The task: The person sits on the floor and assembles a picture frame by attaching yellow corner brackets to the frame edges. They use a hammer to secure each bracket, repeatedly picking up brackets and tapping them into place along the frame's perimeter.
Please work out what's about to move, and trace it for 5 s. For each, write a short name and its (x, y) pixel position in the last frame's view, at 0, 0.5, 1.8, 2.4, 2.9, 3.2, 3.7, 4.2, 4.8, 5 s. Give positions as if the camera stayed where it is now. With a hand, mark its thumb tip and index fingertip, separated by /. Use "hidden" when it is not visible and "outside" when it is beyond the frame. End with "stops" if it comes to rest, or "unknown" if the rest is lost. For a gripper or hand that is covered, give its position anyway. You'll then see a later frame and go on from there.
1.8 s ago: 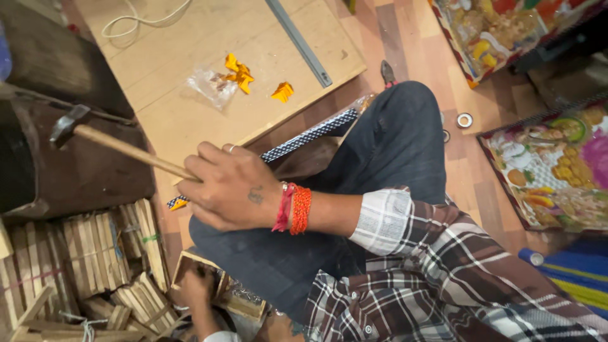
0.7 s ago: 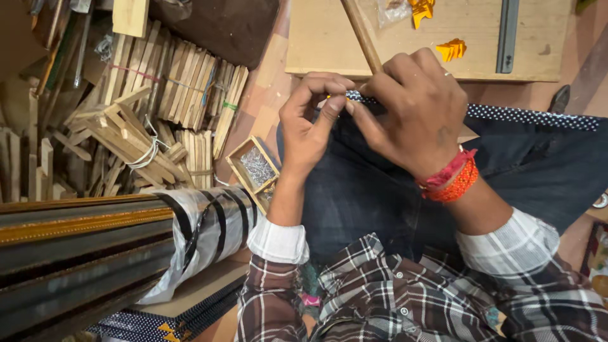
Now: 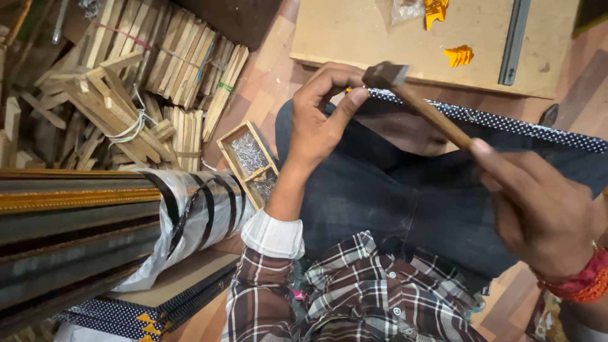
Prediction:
wooden-handled hammer: (458, 137) (452, 126) (472, 129) (415, 200) (418, 226) stops
picture frame with dotted dark edging: (456, 135) (455, 131) (461, 126) (408, 112) (347, 85) (345, 70) (362, 65) (340, 64) (321, 70) (323, 66)
yellow corner bracket: (350, 90) (356, 87) (365, 86) (305, 64) (248, 24) (255, 23) (280, 3) (302, 33) (299, 59) (298, 64)
yellow corner bracket: hidden hidden hidden hidden hidden (451, 56) (472, 42) (409, 71) (367, 53) (381, 48)
left hand: (363, 92)/(363, 83) (368, 92)/(355, 58) (380, 96)/(369, 78) (315, 70)/(309, 59) (336, 51)/(336, 29) (429, 97)/(427, 66) (432, 75)/(440, 55) (385, 61)/(382, 45) (361, 64)/(384, 28) (365, 65)/(379, 34)
right hand: (498, 175)/(479, 140) (498, 174)/(485, 133) (493, 170)/(479, 136) (443, 221)/(430, 194) (450, 68)/(456, 53) (452, 54)/(458, 51) (471, 34)/(471, 26) (424, 70)/(420, 63) (376, 71)/(405, 29) (383, 71)/(400, 37)

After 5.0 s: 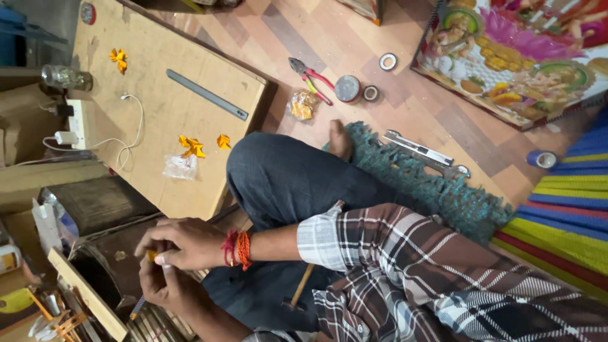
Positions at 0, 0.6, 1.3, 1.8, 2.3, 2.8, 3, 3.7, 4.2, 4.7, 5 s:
wooden-handled hammer: (310, 269) (310, 269) (310, 269) (310, 269) (310, 269) (310, 269) (310, 269) (310, 269) (310, 269) (268, 190) (210, 202)
picture frame with dotted dark edging: (147, 294) (167, 269) (178, 258) (183, 238) (179, 244) (179, 248) (178, 246) (166, 263) (158, 267) stops
yellow corner bracket: (133, 316) (118, 309) (133, 291) (133, 278) (128, 283) (126, 290) (126, 288) (121, 296) (113, 307) stops
yellow corner bracket: (152, 256) (176, 221) (177, 202) (189, 192) (190, 197) (194, 201) (192, 200) (195, 197) (182, 218) stops
left hand: (165, 260)/(153, 246) (184, 225)/(172, 221) (176, 215)/(164, 209) (188, 269)/(175, 271) (270, 279)/(268, 275) (271, 282)/(269, 286) (266, 287)/(263, 286) (170, 243)/(160, 244) (185, 223)/(177, 223) (180, 220)/(175, 217) (182, 217)/(176, 216)
right hand: (161, 261)/(144, 251) (182, 214)/(174, 213) (186, 194)/(179, 190) (194, 191)/(189, 187) (196, 189)/(191, 192) (202, 196)/(196, 197) (198, 193)/(195, 196) (202, 192)/(197, 194) (260, 222)/(242, 219) (309, 181)/(289, 174) (263, 177)/(237, 175)

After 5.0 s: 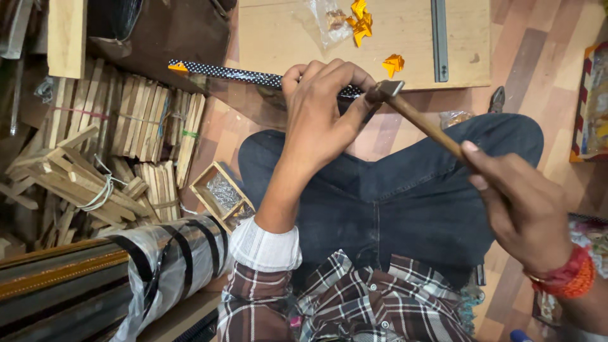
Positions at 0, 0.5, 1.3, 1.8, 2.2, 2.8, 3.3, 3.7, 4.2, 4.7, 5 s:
wooden-handled hammer: (447, 143) (499, 136) (531, 129) (473, 152) (480, 142) (270, 68) (259, 69) (263, 73) (275, 81) (294, 100) (326, 127)
picture frame with dotted dark edging: (274, 97) (274, 100) (274, 100) (282, 94) (267, 95) (373, 121) (365, 118) (368, 120) (373, 126) (385, 123) (379, 124)
yellow corner bracket: (377, 100) (374, 98) (374, 98) (377, 99) (367, 93) (300, 103) (261, 109) (263, 109) (269, 107) (277, 110) (280, 109)
left hand: (373, 101)/(368, 90) (371, 107)/(365, 72) (377, 103)/(366, 58) (387, 110)/(374, 86) (375, 102)/(360, 77) (270, 105)/(269, 102) (228, 163)/(221, 163) (232, 181)/(229, 176) (240, 138)/(235, 129) (271, 109)/(273, 104) (274, 108)/(274, 104)
right hand: (481, 177)/(482, 151) (506, 174)/(508, 149) (518, 176)/(503, 137) (485, 187)/(487, 166) (465, 193)/(486, 161) (277, 123)/(281, 102) (270, 115)/(277, 106) (271, 115)/(278, 108) (279, 112)/(286, 104) (302, 119)/(296, 82) (359, 153)/(339, 128)

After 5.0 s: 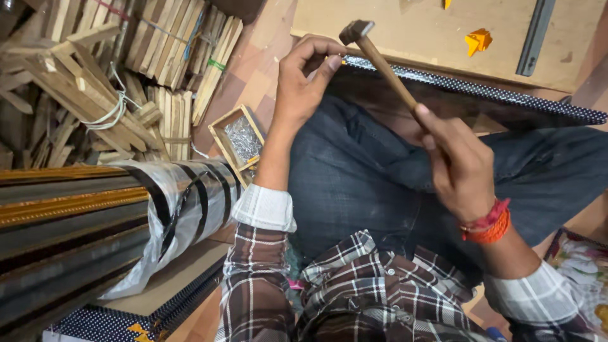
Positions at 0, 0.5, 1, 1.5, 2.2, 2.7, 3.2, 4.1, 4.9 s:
wooden-handled hammer: (407, 97) (407, 103) (411, 99) (462, 104) (413, 183) (421, 220) stops
picture frame with dotted dark edging: (456, 107) (459, 104) (456, 103) (450, 104) (418, 91) (355, 86) (370, 70) (362, 70) (360, 70)
yellow corner bracket: (343, 62) (341, 58) (340, 55) (341, 55) (299, 38) (240, 29) (265, 6) (256, 12) (251, 9)
yellow corner bracket: hidden hidden hidden hidden hidden (472, 42) (478, 23) (489, 63) (483, 76)
left hand: (338, 58)/(338, 53) (339, 55)/(334, 38) (356, 64)/(348, 45) (355, 65)/(345, 49) (303, 40)/(300, 31) (350, 65)/(358, 54) (472, 79)/(484, 61) (473, 73)/(498, 47) (456, 79)/(486, 61)
right hand: (430, 136)/(422, 103) (445, 145)/(429, 111) (449, 142)/(433, 112) (458, 135)/(447, 104) (437, 201)/(427, 180) (476, 58)/(478, 41) (468, 28)/(472, 18) (489, 71)/(504, 62) (484, 82)/(500, 72)

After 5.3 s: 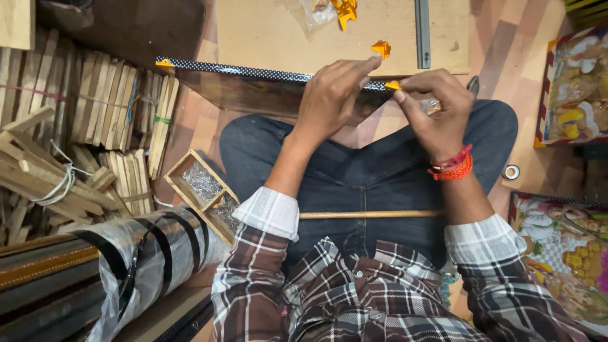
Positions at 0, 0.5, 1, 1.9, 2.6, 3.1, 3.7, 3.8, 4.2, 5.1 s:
wooden-handled hammer: (369, 215) (369, 215) (369, 215) (369, 215) (369, 215) (384, 213) (421, 130) (434, 131) (418, 129) (463, 137)
picture frame with dotted dark edging: (277, 95) (281, 92) (264, 88) (260, 92) (258, 93) (257, 98) (255, 99) stops
yellow corner bracket: (165, 63) (164, 56) (142, 50) (138, 57) (141, 63) (146, 75) (143, 84) (141, 85) (141, 84) (141, 79)
yellow corner bracket: (392, 85) (384, 83) (361, 79) (358, 84) stops
left hand: (364, 81)/(379, 53) (194, 162)/(187, 162) (206, 174)/(205, 170) (192, 179)/(193, 171) (354, 94)/(355, 85) (352, 94)/(354, 84) (352, 87)/(351, 80) (352, 88)/(350, 81) (354, 88)/(352, 82) (358, 94)/(352, 62)
right hand: (397, 89)/(403, 82) (393, 89)/(396, 84) (374, 86)/(374, 81) (368, 89)/(370, 89) (363, 103)/(365, 95) (391, 222)/(376, 201) (434, 167)/(432, 139) (438, 165)/(437, 138) (437, 170)/(429, 141) (459, 163)/(462, 140)

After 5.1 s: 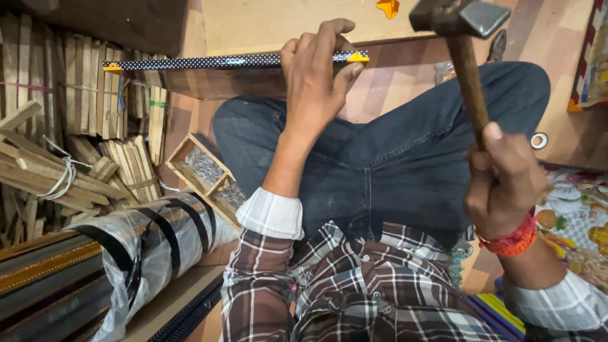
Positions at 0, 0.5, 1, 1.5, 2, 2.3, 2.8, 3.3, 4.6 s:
wooden-handled hammer: (478, 114) (417, 105) (458, 107) (443, 107) (425, 115) (427, 119) (344, 42) (235, 29) (223, 38)
picture frame with dotted dark edging: (239, 79) (240, 77) (240, 78) (242, 79) (240, 81) (235, 85) (349, 64) (353, 81) (353, 91)
yellow corner bracket: (113, 67) (113, 67) (113, 67) (114, 67) (113, 72) (109, 82) hidden hidden hidden
yellow corner bracket: (358, 57) (357, 57) (358, 57) (359, 56) (359, 58) (356, 58) (231, 35) (240, 52) (233, 65)
left hand: (359, 65)/(349, 28) (359, 63)/(348, 26) (359, 62)/(348, 24) (359, 64)/(349, 23) (368, 68)/(355, 51) (370, 59)/(352, 40) (243, 33)/(238, 26) (218, 82)/(207, 73) (217, 85)/(213, 73)
right hand: (474, 141)/(477, 117) (442, 146)/(442, 121) (458, 148)/(449, 120) (448, 140)/(442, 108) (439, 152)/(438, 124) (432, 160)/(439, 127) (340, 90)/(342, 57) (262, 60)/(268, 46) (256, 71)/(266, 58)

